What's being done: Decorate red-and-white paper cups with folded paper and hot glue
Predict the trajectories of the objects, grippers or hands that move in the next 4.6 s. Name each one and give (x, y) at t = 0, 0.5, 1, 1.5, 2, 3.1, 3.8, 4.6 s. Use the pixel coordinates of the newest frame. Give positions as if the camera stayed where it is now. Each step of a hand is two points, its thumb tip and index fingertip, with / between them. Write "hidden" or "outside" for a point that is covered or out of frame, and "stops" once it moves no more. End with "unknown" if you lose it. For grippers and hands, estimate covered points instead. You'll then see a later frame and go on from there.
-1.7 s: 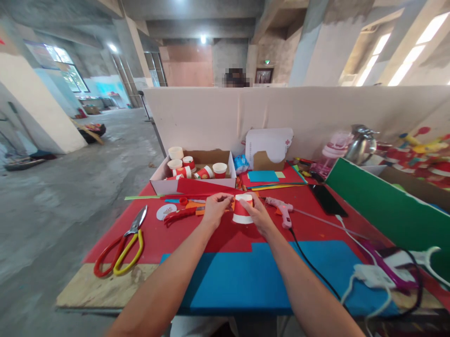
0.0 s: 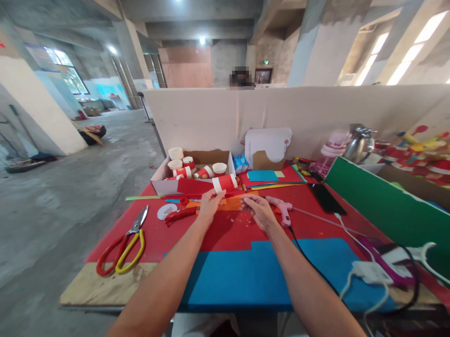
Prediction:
red-and-white paper cup: (225, 183) (226, 184) (243, 197) (242, 193) (243, 193) (236, 193) (233, 196) (234, 199)
left hand: (227, 190)/(226, 191) (226, 191)/(226, 190) (239, 204)/(242, 204) (236, 200)/(240, 203) (235, 197)/(235, 200) (230, 192)/(231, 197) (238, 209)/(232, 185) (235, 208)/(232, 188)
right hand: (245, 199)/(244, 200) (244, 200)/(243, 206) (252, 191)/(246, 191) (244, 197)/(247, 188) (244, 199)/(248, 187) (246, 196)/(245, 189) (239, 202)/(239, 202) (243, 200)/(244, 203)

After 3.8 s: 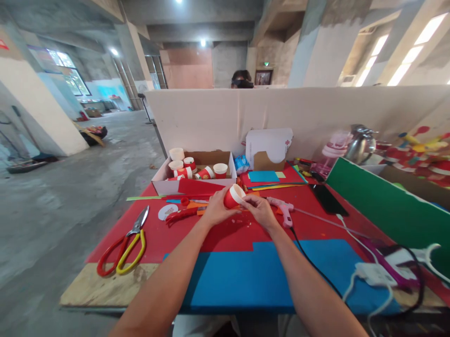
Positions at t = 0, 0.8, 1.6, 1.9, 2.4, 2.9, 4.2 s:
right hand: (240, 203)/(240, 202) (245, 201)/(245, 203) (246, 202)/(246, 201) (246, 200)/(243, 194) (244, 199)/(246, 200) (243, 202)/(243, 206) (247, 196)/(251, 207)

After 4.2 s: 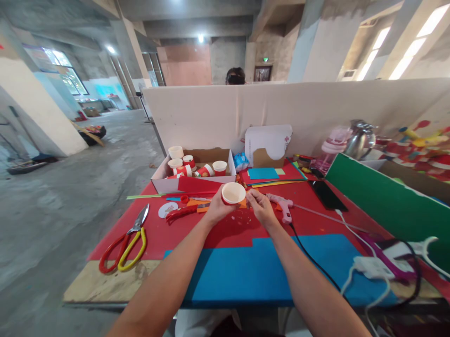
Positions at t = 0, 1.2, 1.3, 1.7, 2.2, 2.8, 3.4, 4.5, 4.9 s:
red-and-white paper cup: (233, 195) (237, 198) (237, 198) (236, 191) (233, 198) (233, 197) (243, 189) (241, 195) (241, 194)
left hand: (240, 202)/(234, 187) (233, 205)/(238, 187) (231, 204)/(237, 187) (232, 194)/(224, 176) unknown
right hand: (247, 192)/(251, 203) (247, 191)/(249, 201) (248, 189)/(248, 200) (245, 194)/(249, 196) (243, 195)/(248, 204) (251, 189)/(254, 199) (246, 193)/(242, 194) (237, 196)/(233, 198) (235, 199)/(232, 201)

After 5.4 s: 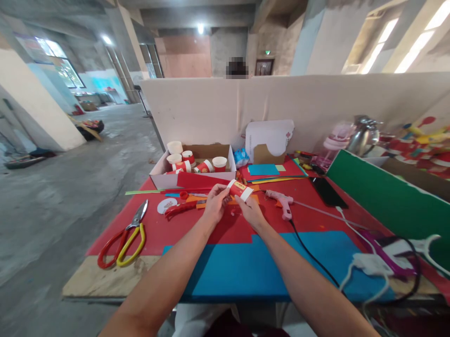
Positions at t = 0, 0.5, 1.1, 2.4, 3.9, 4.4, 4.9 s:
red-and-white paper cup: (240, 191) (242, 190) (241, 192) (234, 196) (232, 201) stops
left hand: (230, 189)/(226, 189) (232, 189)/(230, 186) (238, 191)/(233, 181) (237, 201)/(237, 181) (239, 202)/(233, 178) stops
right hand: (235, 195)/(232, 196) (240, 190)/(236, 190) (249, 185)/(243, 185) (242, 196)/(239, 199) stops

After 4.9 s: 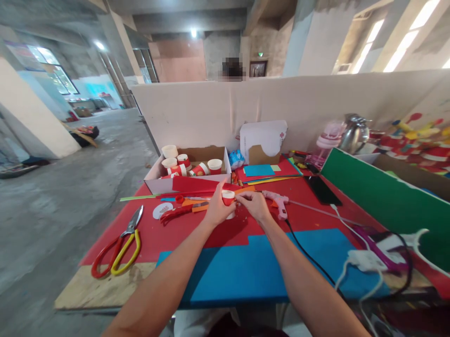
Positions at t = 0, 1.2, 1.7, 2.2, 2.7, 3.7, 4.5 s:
red-and-white paper cup: (228, 202) (227, 201) (229, 201) (212, 192) (211, 194) (230, 187) (228, 191)
left hand: (235, 202)/(227, 178) (236, 200)/(226, 178) (236, 201)/(227, 179) (212, 186)/(210, 173) (208, 184)/(215, 178) (227, 191)/(224, 179) (229, 191)/(226, 186)
right hand: (236, 196)/(234, 200) (239, 194)/(238, 195) (242, 190)/(240, 190) (235, 210)/(230, 210) (229, 207)/(232, 206) (237, 193)/(235, 194) (238, 195)/(238, 192)

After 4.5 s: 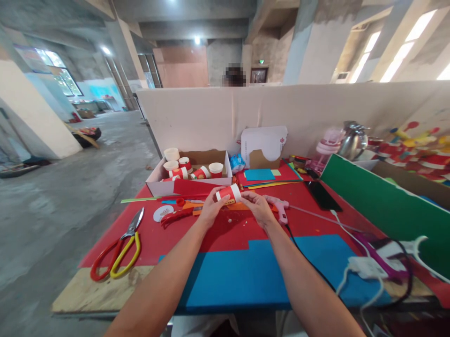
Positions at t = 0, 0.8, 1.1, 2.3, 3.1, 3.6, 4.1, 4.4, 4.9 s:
left hand: (230, 195)/(226, 189) (230, 194)/(226, 190) (231, 194)/(227, 191) (229, 193)/(226, 192) (231, 197)/(224, 188) (226, 193)/(217, 187) (228, 197)/(220, 185) (232, 199)/(224, 183) (230, 196)/(224, 193)
right hand: (239, 199)/(238, 196) (240, 198)/(238, 193) (241, 197)/(240, 195) (240, 199)/(239, 193) (240, 197)/(245, 207) (234, 202)/(229, 208) (237, 197)/(237, 200) (240, 195)/(239, 198) (233, 199)/(234, 208)

